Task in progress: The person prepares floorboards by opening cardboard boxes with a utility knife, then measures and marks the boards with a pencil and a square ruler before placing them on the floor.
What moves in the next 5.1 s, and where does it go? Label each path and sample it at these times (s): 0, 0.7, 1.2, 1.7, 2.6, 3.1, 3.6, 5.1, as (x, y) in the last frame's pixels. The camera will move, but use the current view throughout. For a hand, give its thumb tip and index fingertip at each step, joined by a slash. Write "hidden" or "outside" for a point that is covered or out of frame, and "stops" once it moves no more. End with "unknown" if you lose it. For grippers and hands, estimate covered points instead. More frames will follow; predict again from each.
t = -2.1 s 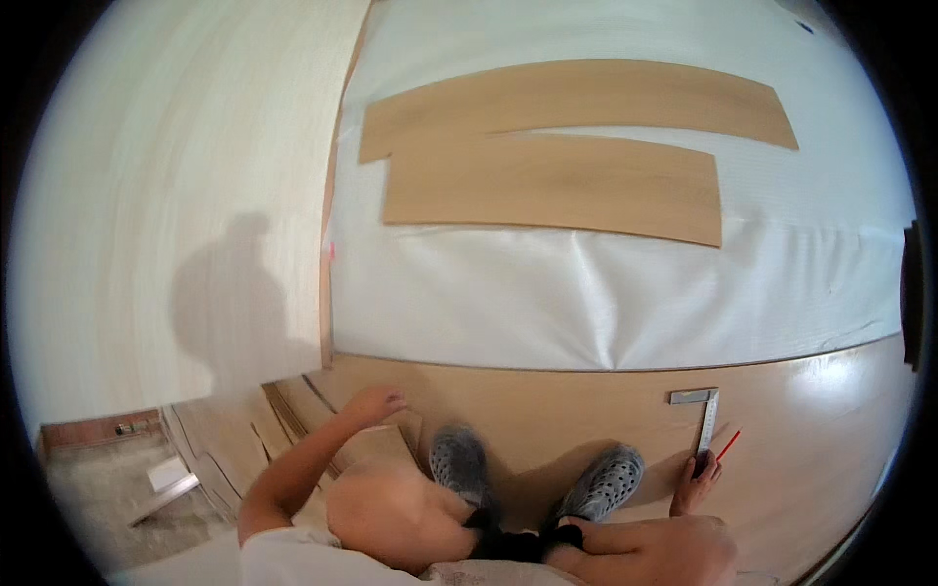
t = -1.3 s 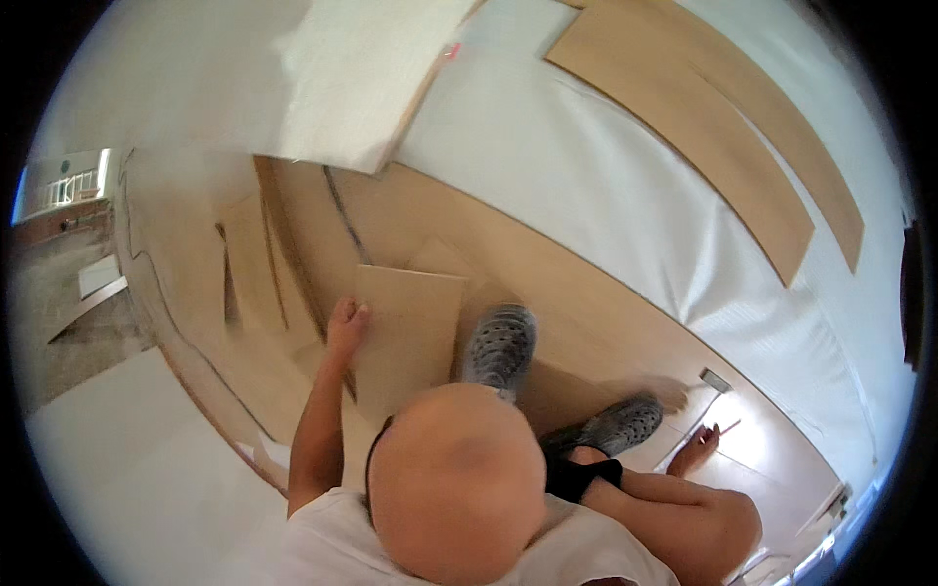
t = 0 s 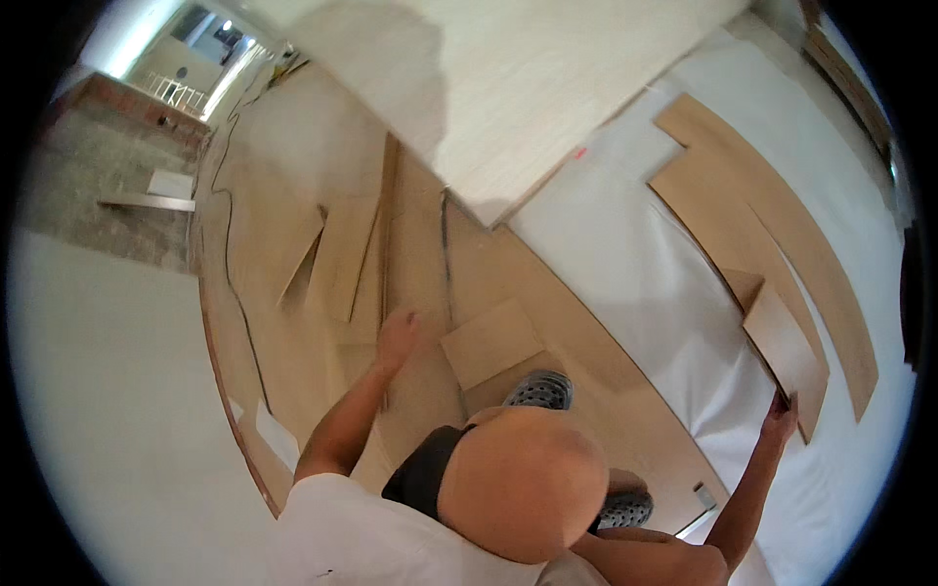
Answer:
red pencil: hidden hidden (780, 461) (762, 466) (714, 382) (537, 332) (541, 341) (754, 574)
long wooden floorboard: (374, 286) (374, 286) (374, 286) (381, 285) (354, 252) (380, 242) (465, 239) (732, 452)
stack of floorboard offcuts: (340, 256) (345, 257) (339, 240) (328, 236) stops
left hand: (430, 315)/(424, 310) (395, 327)/(361, 344) (364, 307)/(347, 326) (412, 352)/(384, 335) (388, 347)/(392, 339) (444, 322)/(453, 329) (441, 310)/(441, 297) (751, 397)/(736, 381)
right hand: (806, 390)/(804, 384) (762, 426)/(763, 420) (759, 459)/(772, 451) (741, 464)/(753, 456) (697, 416)/(701, 393) (525, 414)/(533, 366) (553, 402)/(552, 372) (758, 568)/(751, 573)

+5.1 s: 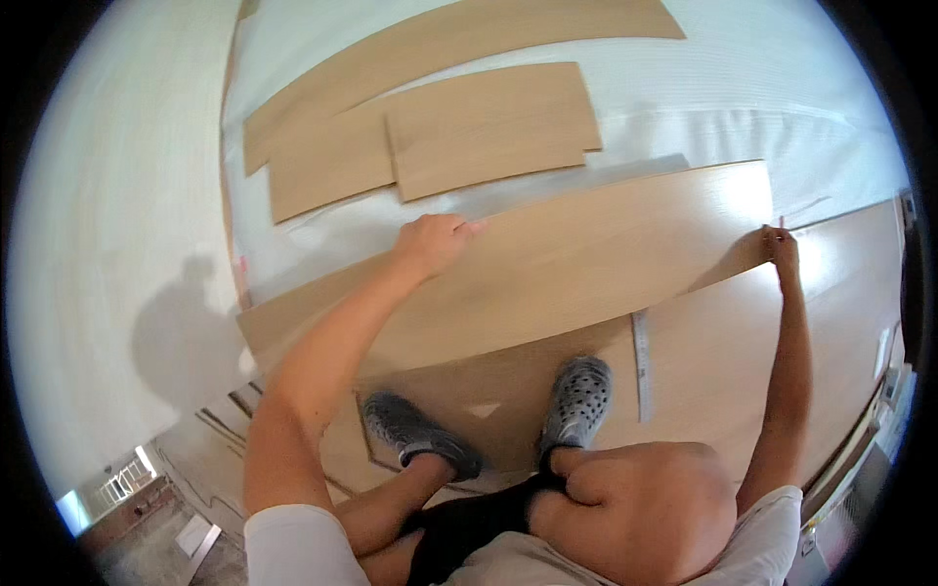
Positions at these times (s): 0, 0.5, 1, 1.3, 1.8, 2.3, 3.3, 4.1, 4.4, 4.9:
red pencil: (781, 224) (759, 218) (751, 202) (744, 202) (739, 195) (755, 204) (755, 197) (754, 199) (765, 196) (477, 164)
long wooden floorboard: (535, 271) (535, 262) (528, 246) (543, 249) (534, 259) (490, 262) (476, 239) (480, 250) (485, 229) (423, 250)
left hand: (479, 226)/(457, 236) (452, 221)/(426, 231) (435, 196)/(415, 203) (424, 199)/(404, 207) (419, 212)/(399, 224) (449, 207)/(430, 212) (297, 306)/(290, 293) (334, 252)/(314, 241) (331, 275)/(312, 264) (288, 343)/(281, 352)
right hand: (774, 218)/(778, 226) (741, 219)/(751, 235) (730, 203)/(742, 222) (723, 206)/(734, 224) (715, 211)/(726, 224) (733, 216)/(737, 220) (728, 216)/(733, 212) (735, 212)/(736, 217) (742, 223)/(746, 212) (508, 198)/(491, 182)

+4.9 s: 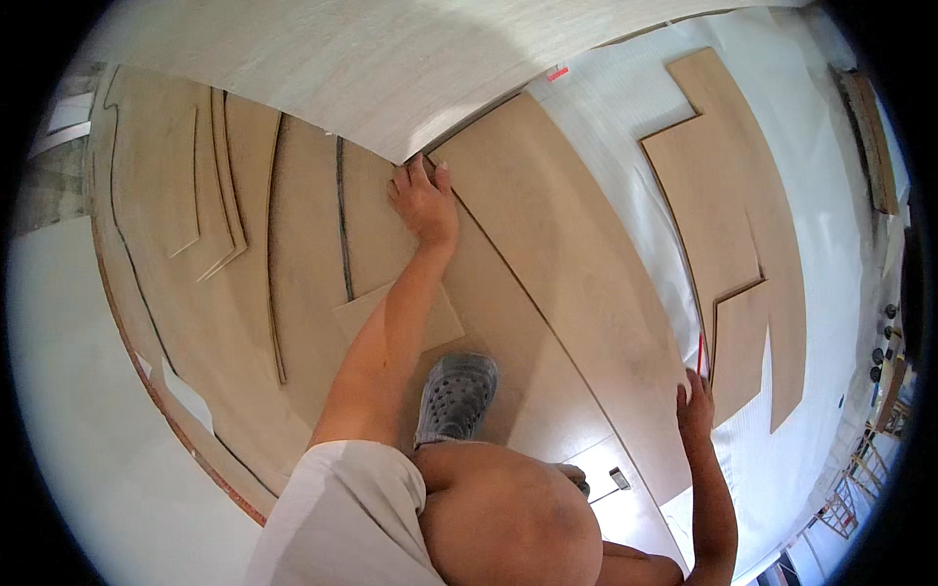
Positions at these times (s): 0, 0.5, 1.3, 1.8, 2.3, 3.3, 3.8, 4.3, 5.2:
red pencil: (701, 356) (685, 302) (681, 291) (689, 322) (638, 519) (600, 504) stops
metal square ruler: (611, 489) (611, 489) (611, 489) (611, 489) (611, 489) (654, 492) (676, 483) (673, 483) (673, 491)
long wooden floorboard: (583, 271) (574, 263) (571, 267) (561, 311) (598, 343) stops
left hand: (443, 168)/(421, 158) (437, 166)/(419, 155) (433, 169)/(419, 160) (411, 160)/(394, 159) (476, 212)/(478, 189) (666, 443)/(676, 440) (695, 434)/(704, 430) stops
right hand: (681, 389)/(689, 370) (653, 336)/(671, 320) (647, 324)/(663, 311) (656, 361)/(673, 348) (635, 516)/(631, 518) (605, 502)/(605, 503) stops

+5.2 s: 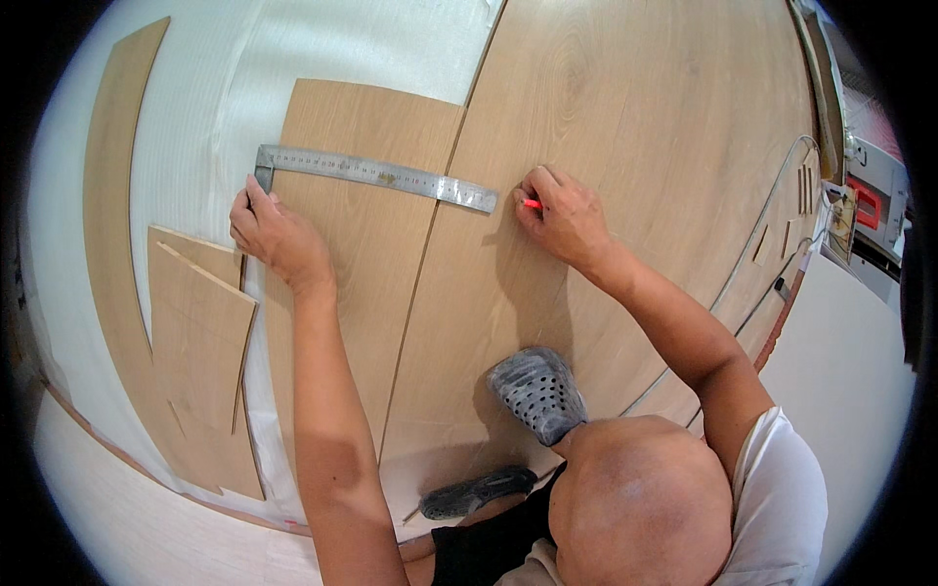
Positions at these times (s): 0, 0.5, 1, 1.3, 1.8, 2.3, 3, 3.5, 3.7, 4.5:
red pencil: (532, 204) (402, 131) (298, 157) (509, 192) (510, 298) (555, 255) (436, 137) (539, 260) (573, 291) (573, 291)
metal square ruler: (369, 171) (353, 173) (324, 176) (346, 182) (417, 267) (465, 337) (555, 336) stops
long wooden floorboard: (359, 271) (359, 271) (359, 271) (359, 271) (359, 271) (359, 271) (342, 334) (330, 336) (332, 337) (407, 289)
short floorboard piece: (198, 330) (198, 330) (198, 330) (198, 330) (198, 330) (198, 330) (198, 330) (198, 330) (198, 330) (205, 306)
medium-length floorboard: (220, 439) (220, 439) (220, 439) (220, 439) (220, 439) (220, 439) (220, 439) (220, 439) (220, 439) (236, 389)
left hand: (272, 198)/(250, 179) (282, 192)/(258, 175) (286, 189)/(261, 173) (284, 190)/(260, 174) (368, 277)/(340, 263) (449, 344)/(415, 328) (309, 396)/(281, 396) (289, 382)/(275, 395) (283, 384)/(282, 393) (190, 344)/(156, 330)
right hand: (523, 200)/(534, 194) (419, 94)/(414, 121) (322, 145)/(330, 142) (494, 174)/(502, 171) (519, 282)/(532, 253) (550, 251)/(547, 232) (422, 105)/(433, 118) (528, 238)/(543, 218) (457, 298)/(462, 291) (471, 328)/(446, 333)

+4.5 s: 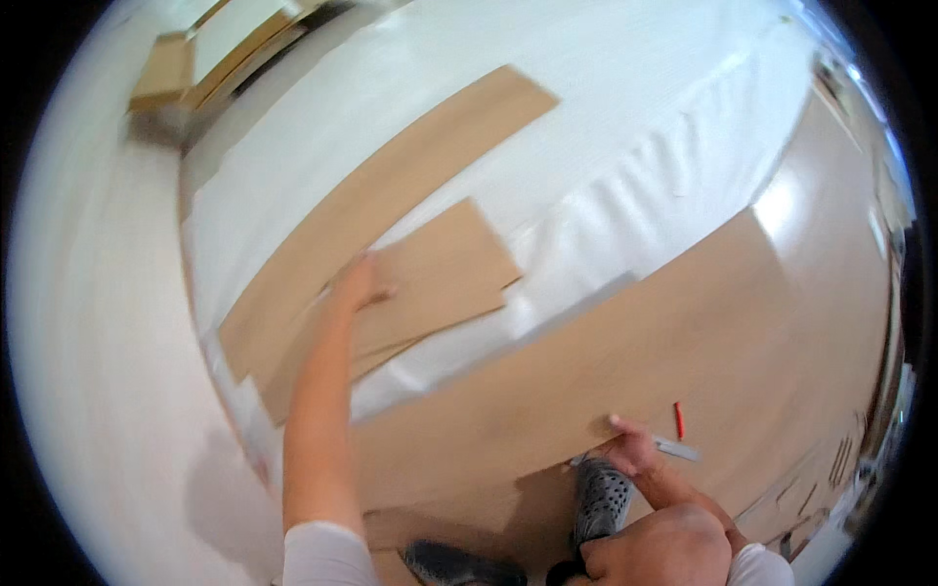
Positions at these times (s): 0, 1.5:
long wooden floorboard: (572, 381) (649, 399)
short floorboard piece: (422, 286) (613, 352)
medium-length floorboard: (359, 356) (493, 456)
left hand: (384, 294)/(366, 260) (585, 318)/(558, 328)

